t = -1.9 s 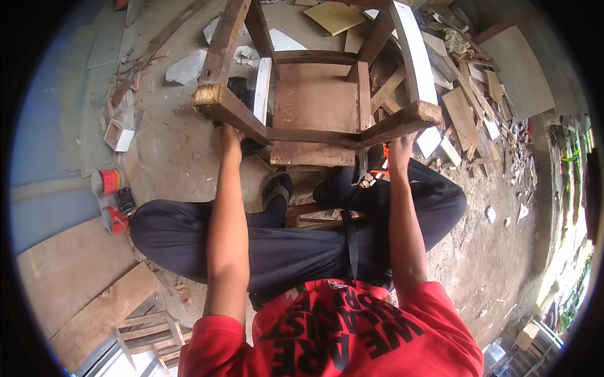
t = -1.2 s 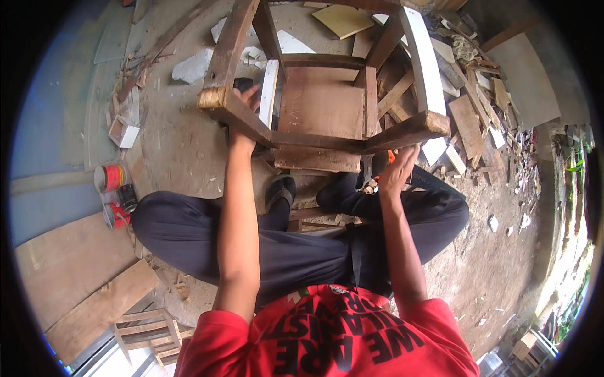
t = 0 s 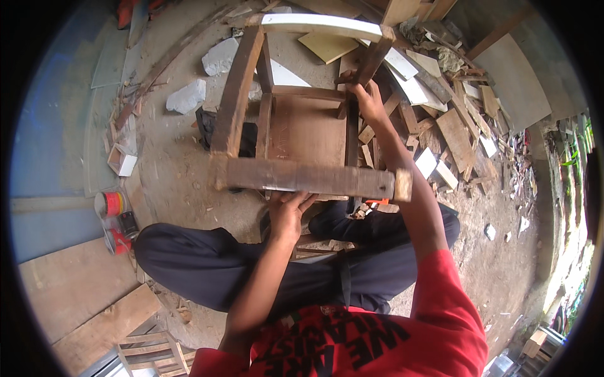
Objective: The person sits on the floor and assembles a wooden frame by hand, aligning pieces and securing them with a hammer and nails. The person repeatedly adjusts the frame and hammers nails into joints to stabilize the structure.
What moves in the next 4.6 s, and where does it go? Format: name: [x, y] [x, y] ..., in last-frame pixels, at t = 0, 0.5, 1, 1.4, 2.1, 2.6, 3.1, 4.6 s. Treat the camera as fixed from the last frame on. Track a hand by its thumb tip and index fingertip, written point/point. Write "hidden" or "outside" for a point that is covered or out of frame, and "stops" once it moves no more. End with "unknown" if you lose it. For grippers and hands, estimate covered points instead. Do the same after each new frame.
wooden stool frame: [307, 113] [303, 112] [294, 118] [295, 127] [294, 124] [299, 110] [302, 114] [298, 104]
left hand: [304, 190]/[297, 177] [250, 189]/[249, 192] [204, 79]/[229, 68] [244, 74]/[250, 67] [225, 109]/[243, 112] [249, 109]/[272, 118] [248, 115]/[268, 125] [204, 79]/[210, 53]
right hand: [348, 85]/[343, 75] [405, 100]/[386, 90] [446, 90]/[425, 77] [368, 70]/[356, 63] [382, 116]/[371, 121] [352, 120]/[338, 128] [362, 128]/[341, 133] [381, 107]/[365, 111]

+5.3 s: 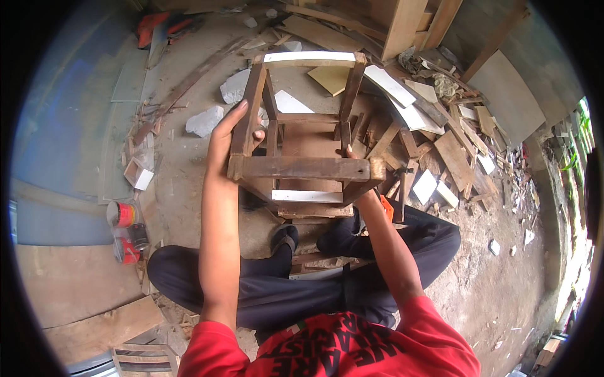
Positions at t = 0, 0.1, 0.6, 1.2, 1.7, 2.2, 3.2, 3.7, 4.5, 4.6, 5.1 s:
wooden stool frame: [307, 130] [300, 130] [302, 132] [309, 126] [314, 136] [308, 127] [304, 128] [300, 145] stops
short wooden batten: hidden hidden hidden hidden hidden hidden hidden hidden [274, 213] [267, 214] [292, 251]
left hand: [242, 104]/[253, 103] [226, 109]/[244, 109] [214, 115]/[250, 117] [249, 113]/[253, 125] [269, 161]/[266, 155] [223, 155]/[221, 138] [343, 146]/[330, 149] [222, 199]/[225, 197] [270, 211]/[276, 213] [265, 214]/[269, 219] [285, 271]/[285, 271]
right hand: [351, 148]/[337, 152] [344, 148]/[333, 153] [346, 151]/[337, 158] [367, 115]/[368, 114] [353, 132]/[359, 121] [356, 146]/[363, 141] [360, 169]/[363, 167] [323, 203]/[323, 209] [307, 205]/[309, 210] [300, 205]/[302, 210] [292, 238]/[284, 226]

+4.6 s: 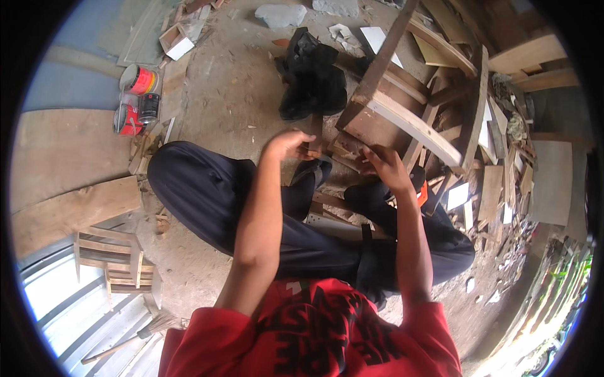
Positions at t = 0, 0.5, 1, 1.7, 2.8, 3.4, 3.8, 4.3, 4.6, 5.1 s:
wooden stool frame: [415, 99] [415, 99] [427, 91] [423, 94] [432, 97] [444, 97] [445, 102] [454, 108] [454, 109] [464, 114]
short wooden batten: [316, 137] [343, 194] [436, 170] [431, 167] [419, 164] [393, 155] [391, 154] [394, 152] [399, 154] [422, 162]
left hand: [315, 136]/[315, 143] [322, 211]/[318, 210] [465, 150]/[466, 129] [440, 171]/[463, 136] [428, 163]/[450, 144] [421, 161]/[451, 142] [421, 159]/[450, 141] [423, 161]/[455, 141] [423, 160]/[453, 142] [465, 126]/[453, 120]
right hand: [367, 148]/[361, 153] [355, 182]/[345, 163] [430, 171]/[443, 159] [417, 161]/[438, 144] [405, 178]/[437, 149] [393, 171]/[404, 154] [394, 171]/[405, 154] [395, 170]/[405, 153] [396, 171]/[410, 151] [467, 186]/[472, 152]

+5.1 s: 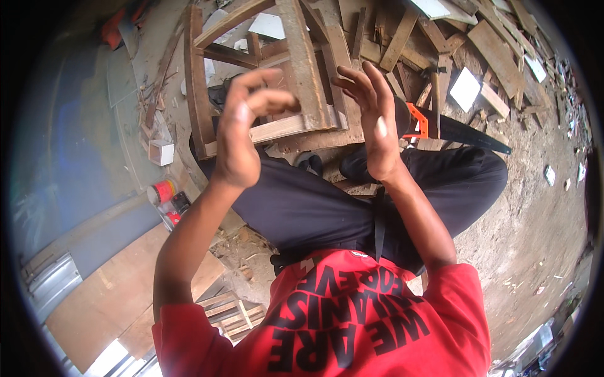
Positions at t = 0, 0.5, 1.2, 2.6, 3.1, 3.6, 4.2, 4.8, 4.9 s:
wooden stool frame: [260, 75] [247, 92] [255, 94] [261, 65] [255, 70] [259, 68] [251, 72] [244, 72] [239, 76]
metal nail: hidden hidden hidden hidden hidden hidden hidden [225, 69] [286, 67]
black plastic bag: [221, 94] [221, 94] [221, 94] [266, 100] [270, 98] [272, 99] [268, 99] [223, 108] [223, 108]
left hand: [249, 103]/[280, 80] [195, 82]/[250, 58] [223, 120]/[237, 108] [299, 126]/[301, 126] [290, 121]/[286, 115] [279, 116]/[278, 115] [264, 123]/[266, 121] [187, 74]/[200, 68] [278, 62]/[275, 59]
right hand: [371, 120]/[366, 63] [304, 74]/[318, 63] [330, 63]/[337, 54] [373, 78]/[364, 61] [378, 68]/[350, 73] [387, 76]/[355, 68] [368, 68]/[352, 71] [336, 76]/[343, 61] [326, 77]/[331, 59]

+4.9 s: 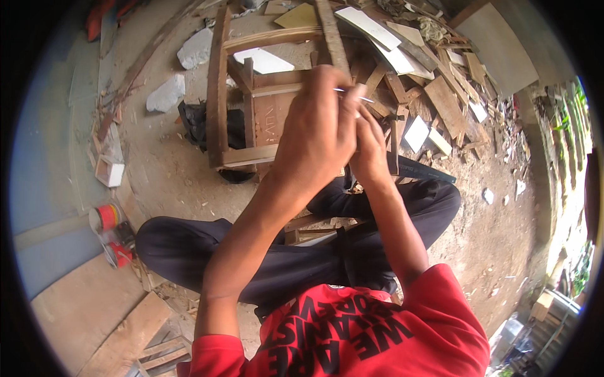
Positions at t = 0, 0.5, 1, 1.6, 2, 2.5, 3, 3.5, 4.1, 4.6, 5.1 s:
wooden stool frame: [281, 90] [283, 83] [295, 82] [298, 82] [299, 81] [301, 82] [298, 83] [296, 83] [301, 83] [298, 84] [288, 80]
short wooden batten: hidden [327, 151] [313, 152] [311, 155] [310, 156] [311, 156] [312, 156] [303, 161] [301, 162] [341, 151] [341, 151]
metal nail: [354, 95] [322, 101] [305, 100] [310, 102] [314, 99] [316, 99] [312, 101] [309, 104] [316, 103] [318, 98] [336, 103]
left hand: [355, 90]/[340, 86] [328, 94]/[313, 94] [310, 89]/[294, 94] [318, 91]/[298, 94] [322, 88]/[303, 93] [325, 87]/[305, 92] [319, 91]/[299, 98] [315, 94]/[296, 99] [322, 93]/[302, 101] [321, 91]/[308, 97] [331, 106]/[326, 109]
right hand: [351, 112]/[343, 99] [325, 165]/[329, 134] [323, 166]/[329, 141] stops

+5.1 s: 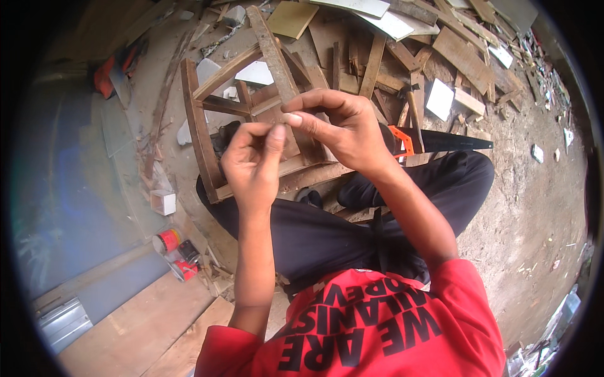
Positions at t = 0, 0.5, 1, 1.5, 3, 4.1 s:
metal nail: [281, 123] [286, 136] [282, 141] [288, 138] [311, 140] [315, 145]
claw hammer with wooden handle: [412, 107] [412, 107] [412, 107] [412, 107] [387, 125] [402, 95]
left hand: [278, 127]/[278, 130] [303, 142]/[301, 131] [302, 145]/[300, 134] [303, 146]/[300, 137] [315, 146]/[307, 140] [316, 147]/[309, 140]
right hand: [292, 123]/[288, 111] [304, 134]/[297, 127] [301, 142]/[293, 131] [309, 137]/[301, 117] [448, 199]/[467, 192] [453, 192]/[470, 181]

